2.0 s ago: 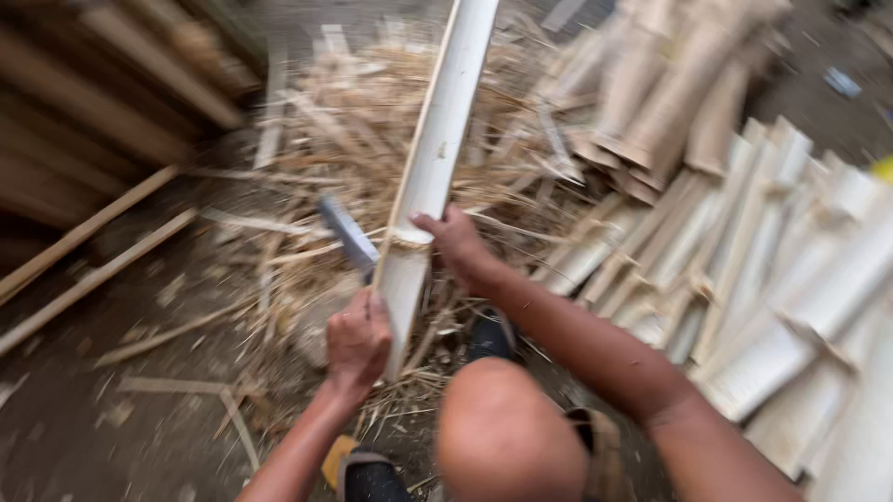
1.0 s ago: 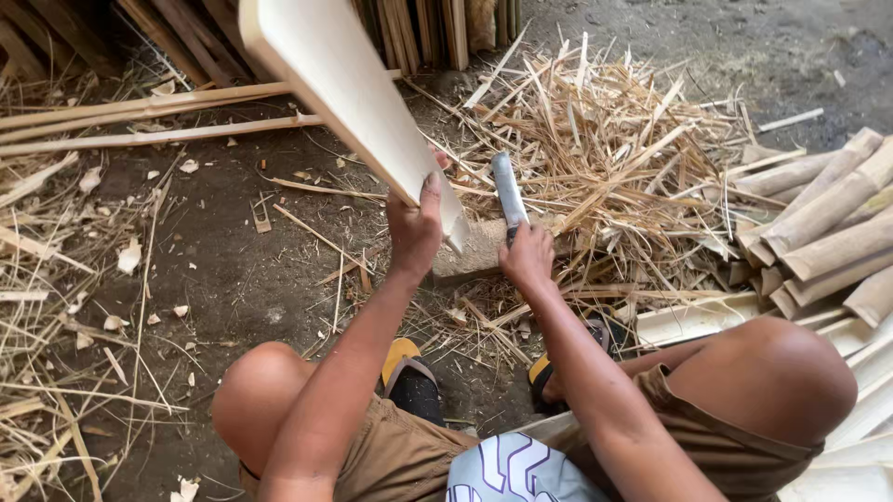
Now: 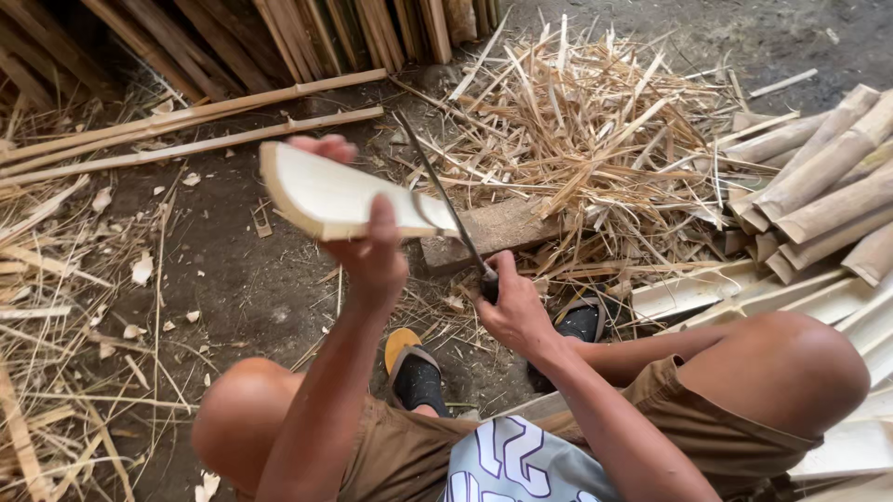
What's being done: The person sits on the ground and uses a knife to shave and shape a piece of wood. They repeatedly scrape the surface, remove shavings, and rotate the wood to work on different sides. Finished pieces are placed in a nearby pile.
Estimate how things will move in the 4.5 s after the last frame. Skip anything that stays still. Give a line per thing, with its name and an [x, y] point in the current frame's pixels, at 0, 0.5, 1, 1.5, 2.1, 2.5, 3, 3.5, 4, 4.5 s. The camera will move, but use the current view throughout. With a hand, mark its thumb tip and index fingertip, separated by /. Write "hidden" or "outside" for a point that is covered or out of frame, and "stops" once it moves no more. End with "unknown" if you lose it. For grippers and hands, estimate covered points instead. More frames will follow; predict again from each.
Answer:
split bamboo piece: [356, 199] [375, 238] [361, 239] [349, 229] [318, 195] [321, 199] [322, 208] [320, 198] [303, 192] [300, 191]
long knife with black and blue handle: [453, 216] [414, 215] [407, 217] [412, 221] [373, 209] [442, 238] [433, 227] [417, 240] [378, 219] [430, 234]
left hand: [388, 193]/[309, 153] [345, 246]/[307, 229] [337, 238]/[291, 219] [318, 230]/[271, 205] [280, 200]/[234, 167] [312, 188]/[249, 146] [313, 200]/[266, 162] [307, 189]/[263, 151] [292, 191]/[239, 146] [283, 189]/[244, 151]
right hand: [474, 285]/[491, 267] [459, 307]/[474, 289] [453, 310]/[467, 300] [453, 307]/[467, 296] [442, 289]/[450, 270] [456, 275]/[465, 261] [449, 288]/[454, 278] [444, 281]/[447, 272] [437, 276]/[440, 266] [466, 276]/[471, 268]

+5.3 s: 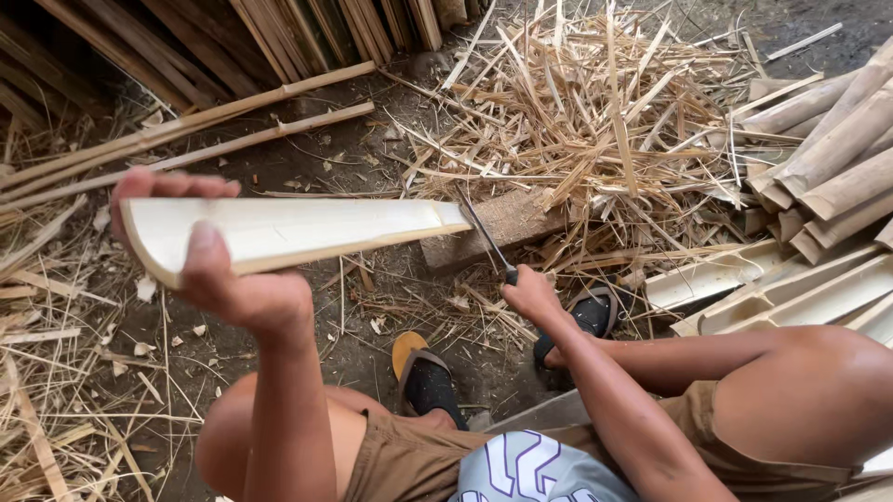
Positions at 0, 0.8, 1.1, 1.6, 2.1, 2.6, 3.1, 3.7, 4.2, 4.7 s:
split bamboo piece: [286, 230] [363, 332] [355, 332] [346, 331] [325, 301] [331, 306] [326, 306] [328, 279] [336, 282] [317, 280]
long knife with black and blue handle: [490, 241] [433, 184] [403, 229] [402, 234] [444, 216] [430, 271] [363, 253] [354, 226] [437, 255] [381, 250]
left hand: [212, 232]/[159, 178] [361, 376]/[310, 341] [348, 369]/[292, 333] [336, 350]/[283, 318] [308, 329]/[248, 305] [308, 343]/[239, 313] [298, 335]/[235, 302] [286, 302]/[223, 271] [293, 321]/[234, 286] [279, 305]/[217, 271]
right hand: [508, 281]/[518, 275] [473, 328]/[493, 305] [460, 334]/[472, 306] [461, 328]/[471, 306] [485, 300]/[487, 279] [464, 328]/[471, 308] [459, 341]/[458, 306] [454, 298]/[452, 271] [480, 314]/[479, 294] [463, 306]/[465, 290]

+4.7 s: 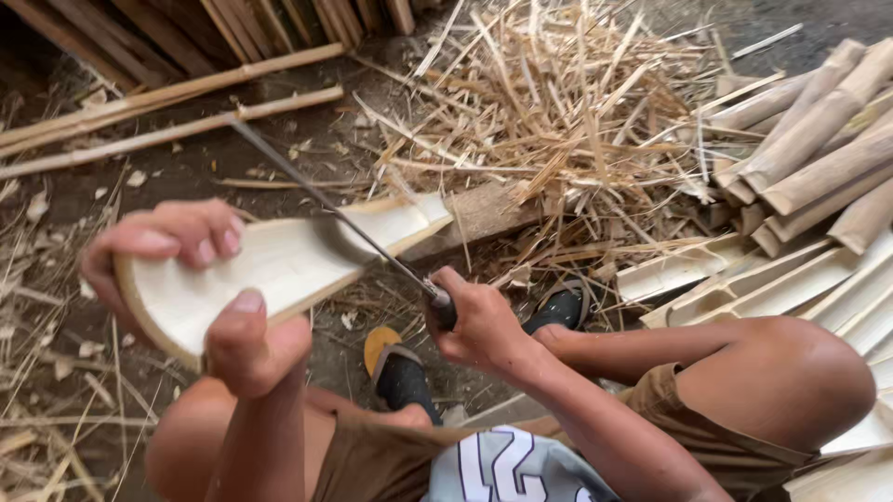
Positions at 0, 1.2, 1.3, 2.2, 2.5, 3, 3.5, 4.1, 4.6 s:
split bamboo piece: [286, 262] [285, 99] [279, 81] [304, 116] [357, 121] [292, 108] [289, 131] [265, 188] [265, 211]
long knife with black and blue handle: [356, 230] [456, 151] [444, 173] [431, 194] [475, 127] [440, 197] [457, 252] [384, 232] [369, 220]
left hand: [243, 289]/[170, 252] [320, 94]/outside [298, 82]/outside [278, 53]/outside [300, 32]/outside [268, 56]/outside [247, 65]/outside [188, 218]/[131, 140] [183, 241]/[128, 223]
right hand: [441, 288]/[443, 272] [464, 232]/[470, 217] [471, 244]/[480, 235] [451, 260]/[456, 255] [459, 235]/[467, 224] [470, 259]/[471, 261] [458, 279]/[465, 277] [431, 299]/[433, 279] [442, 298]/[442, 273]

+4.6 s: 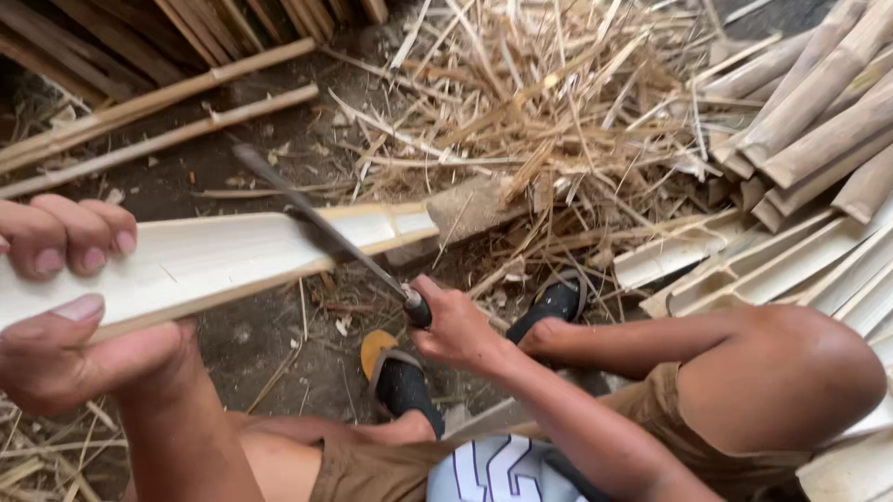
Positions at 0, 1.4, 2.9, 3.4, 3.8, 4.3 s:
split bamboo piece: [216, 258] [190, 266] [152, 242] [175, 269] [171, 281] [141, 271]
long knife with black and blue handle: [342, 241] [370, 266] [461, 249] [440, 244] [346, 240] [370, 251]
left hand: [129, 302]/[64, 293] [46, 291]/[23, 265] outside outside/[65, 247] outside/[79, 264] outside
right hand: [425, 313]/[422, 287] [425, 334]/[426, 310] [464, 289]/[470, 286] [444, 277]/[459, 295] [375, 317]/[390, 328] [398, 285]/[406, 292]

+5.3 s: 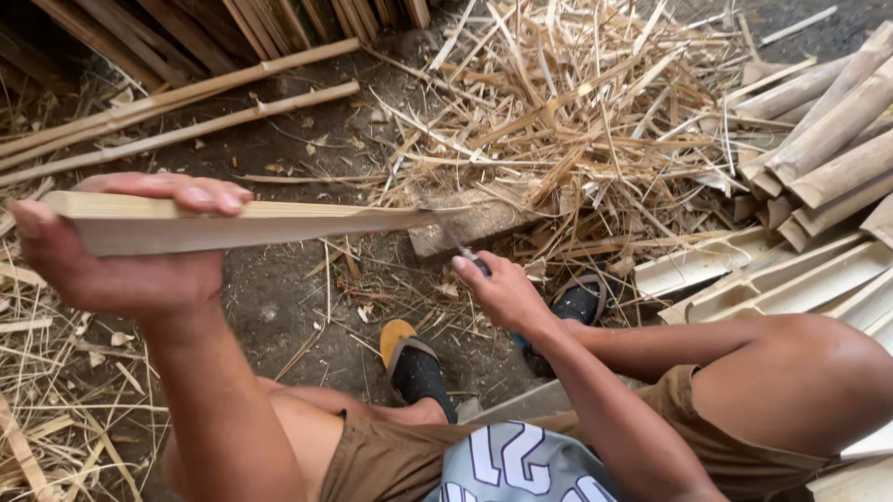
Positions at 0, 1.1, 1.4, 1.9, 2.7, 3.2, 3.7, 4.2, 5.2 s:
split bamboo piece: [244, 223] [219, 211] [227, 215] [232, 195] [237, 206] [236, 209] [234, 203] [249, 200] [240, 182]
long knife with black and blue handle: [453, 237] [427, 210] [447, 245] [473, 228] [423, 241] [478, 236] [482, 229] [421, 214] [430, 254]
left hand: [18, 229]/[160, 206] [8, 221]/[116, 197] [9, 217]/[126, 185] [54, 191]/[92, 135] [143, 194]/[83, 173] [130, 192]/[75, 157] [128, 166]/[74, 172] [265, 169]/[118, 185] [189, 142]/[36, 162]
right hand: [464, 273]/[476, 284] [469, 266]/[477, 275] [464, 271]/[475, 280] [488, 249]/[496, 274] [443, 274]/[450, 289] [477, 256]/[488, 275] [488, 256]/[498, 271] [448, 285]/[459, 309] [451, 280]/[455, 289]

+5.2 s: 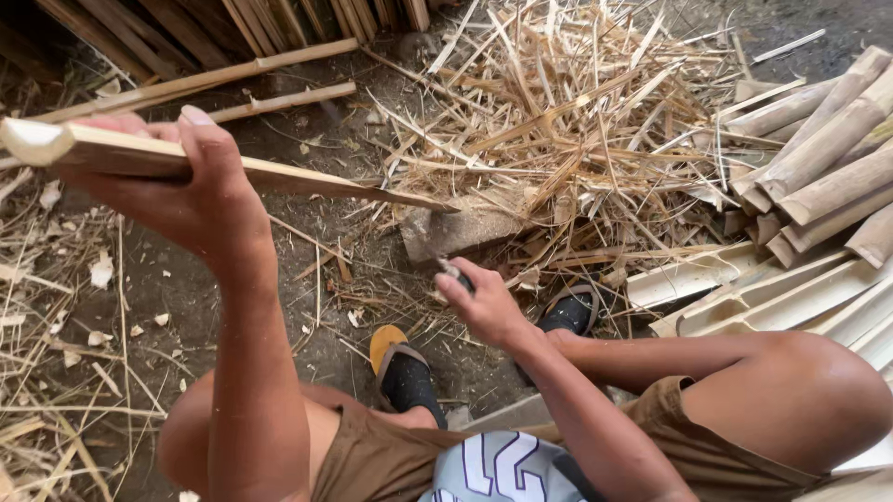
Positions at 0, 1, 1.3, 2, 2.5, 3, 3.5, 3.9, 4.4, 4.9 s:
split bamboo piece: [244, 170] [237, 168] [231, 155] [254, 95] [247, 111] [245, 163] [260, 159] [256, 166] [250, 149] [271, 123]
long knife with black and blue handle: [430, 248] [410, 218] [462, 229] [479, 241] [478, 239] [476, 206] [464, 197] [566, 98] [480, 131] [467, 170]
left hand: [195, 128]/[41, 143] [185, 120]/[45, 147] [159, 93]/[20, 125] [313, 134]/[161, 99] [370, 138]/[344, 104] [370, 171]/[344, 154] [386, 167]/[369, 149] [391, 166]/[372, 149] [397, 163]/[373, 140] [420, 149]/[396, 126]
right hand: [451, 275]/[453, 284] [449, 274]/[454, 280] [460, 255]/[464, 275] [488, 266]/[490, 287] [477, 284]/[484, 277] [478, 259]/[486, 251] [473, 256]/[478, 251] [505, 184]/[512, 182] [485, 212]/[497, 213] [483, 233]/[490, 228]

